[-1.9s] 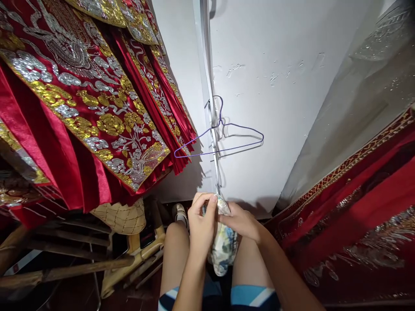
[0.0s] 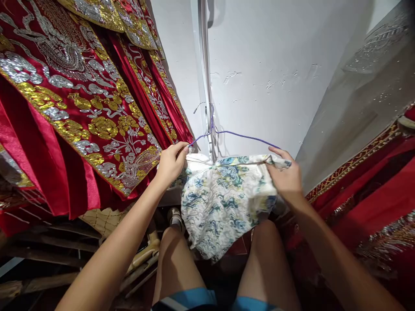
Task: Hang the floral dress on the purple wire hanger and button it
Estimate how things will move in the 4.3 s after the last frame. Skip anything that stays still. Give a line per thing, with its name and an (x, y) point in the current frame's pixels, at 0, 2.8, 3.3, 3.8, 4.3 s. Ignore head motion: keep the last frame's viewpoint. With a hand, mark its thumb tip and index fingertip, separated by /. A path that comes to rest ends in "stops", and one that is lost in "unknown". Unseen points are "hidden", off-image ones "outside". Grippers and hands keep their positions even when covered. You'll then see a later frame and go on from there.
white floral dress: (224, 197) (203, 197) (209, 198) (207, 186) (214, 191)
purple wire hanger: (217, 138) (210, 145) stops
left hand: (187, 148)/(191, 147) (200, 228)/(203, 218) (188, 219)/(175, 215) (216, 226)/(217, 233) (229, 222)/(226, 228)
right hand: (265, 162)/(268, 150) (221, 223)/(226, 231) (226, 223)/(230, 235) (213, 217)/(217, 230) (217, 146)/(218, 152)

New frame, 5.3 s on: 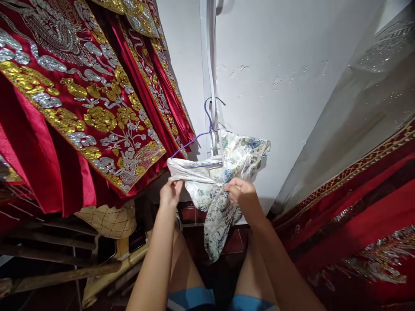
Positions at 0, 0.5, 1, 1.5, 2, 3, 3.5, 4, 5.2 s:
white floral dress: (224, 177) (224, 193) (211, 241) (230, 227) (236, 219) (215, 197) (226, 194) (225, 194) (217, 196)
purple wire hanger: (209, 138) (209, 138) (209, 138) (209, 138) (209, 138) (219, 144) (214, 135) (213, 136) (228, 137)
left hand: (175, 174)/(174, 178) (196, 205)/(197, 200) (211, 199)/(214, 202) (216, 241)/(217, 241) (219, 235)/(210, 239) (183, 155)/(188, 149) (174, 144)/(170, 146) (186, 149)/(186, 148) (169, 165)/(182, 163)
right hand: (227, 185)/(230, 192) (258, 211)/(260, 222) (230, 213)/(229, 219) (234, 195)/(236, 192) (234, 177)/(246, 180) (242, 167)/(244, 164) unknown

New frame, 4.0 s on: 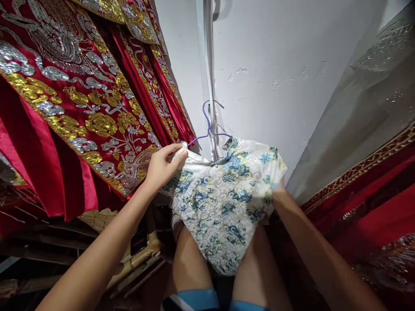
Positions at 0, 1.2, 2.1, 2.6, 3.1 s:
white floral dress: (224, 197) (216, 199) (200, 193) (201, 198) (206, 184)
purple wire hanger: (211, 138) (223, 140) (209, 147) stops
left hand: (185, 151)/(185, 150) (168, 167)/(181, 165) (204, 219)/(201, 209) (196, 226)/(177, 219) (219, 229)/(221, 235)
right hand: (262, 155)/(253, 153) (288, 154)/(283, 158) (228, 217)/(225, 225) (222, 222)/(224, 241) (221, 178)/(219, 191)

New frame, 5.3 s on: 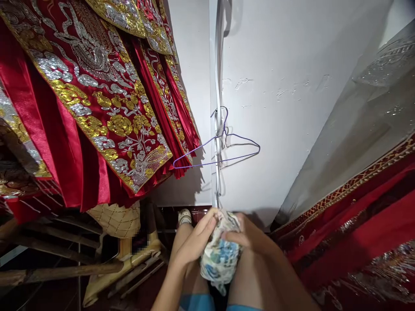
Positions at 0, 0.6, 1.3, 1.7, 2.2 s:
white floral dress: (220, 251) (204, 211) (216, 210) (218, 212) (213, 207)
purple wire hanger: (219, 148) (219, 148) (236, 150) (237, 147) (227, 152)
left hand: (219, 218)/(224, 220) (177, 190)/(177, 198) (183, 169)/(184, 173) (178, 172)/(177, 179) (190, 151)/(194, 151)

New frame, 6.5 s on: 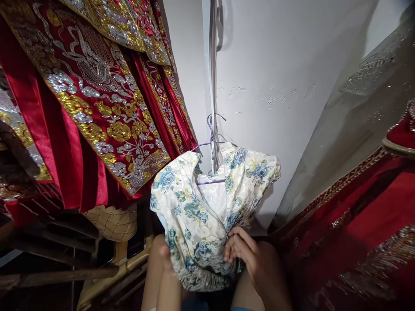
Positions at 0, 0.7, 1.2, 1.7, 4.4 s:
white floral dress: (207, 212) (195, 201) (209, 199) (214, 193) (207, 238)
right hand: (233, 232)/(228, 239) (212, 228)/(215, 241) (214, 231)/(214, 245) (218, 230)/(217, 239) (233, 221)/(222, 235)

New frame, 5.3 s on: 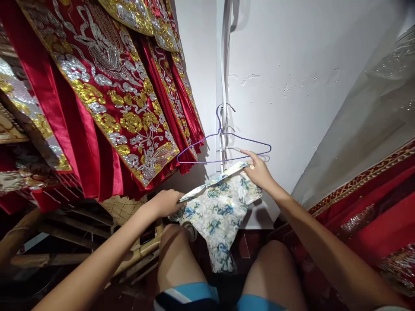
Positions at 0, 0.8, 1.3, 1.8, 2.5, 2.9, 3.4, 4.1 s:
white floral dress: (219, 209) (222, 207) (235, 199) (233, 198) (208, 244) (165, 243) (214, 187) (215, 196)
purple wire hanger: (222, 145) (231, 148) (221, 138) (222, 136) (166, 162) (187, 178) (225, 135) (227, 144)
left hand: (186, 204)/(184, 208) (196, 150)/(199, 146) (188, 141)/(184, 142) (185, 155)/(181, 165) (177, 145)/(186, 164) (228, 157)/(230, 168) (184, 187)/(197, 183) (214, 220)/(208, 205)
right hand: (245, 168)/(239, 154) (249, 178)/(246, 182) (276, 156)/(279, 164) (275, 167)/(264, 164) (241, 197)/(223, 186) (230, 215)/(229, 176) (252, 163)/(257, 133) (229, 220)/(230, 236)

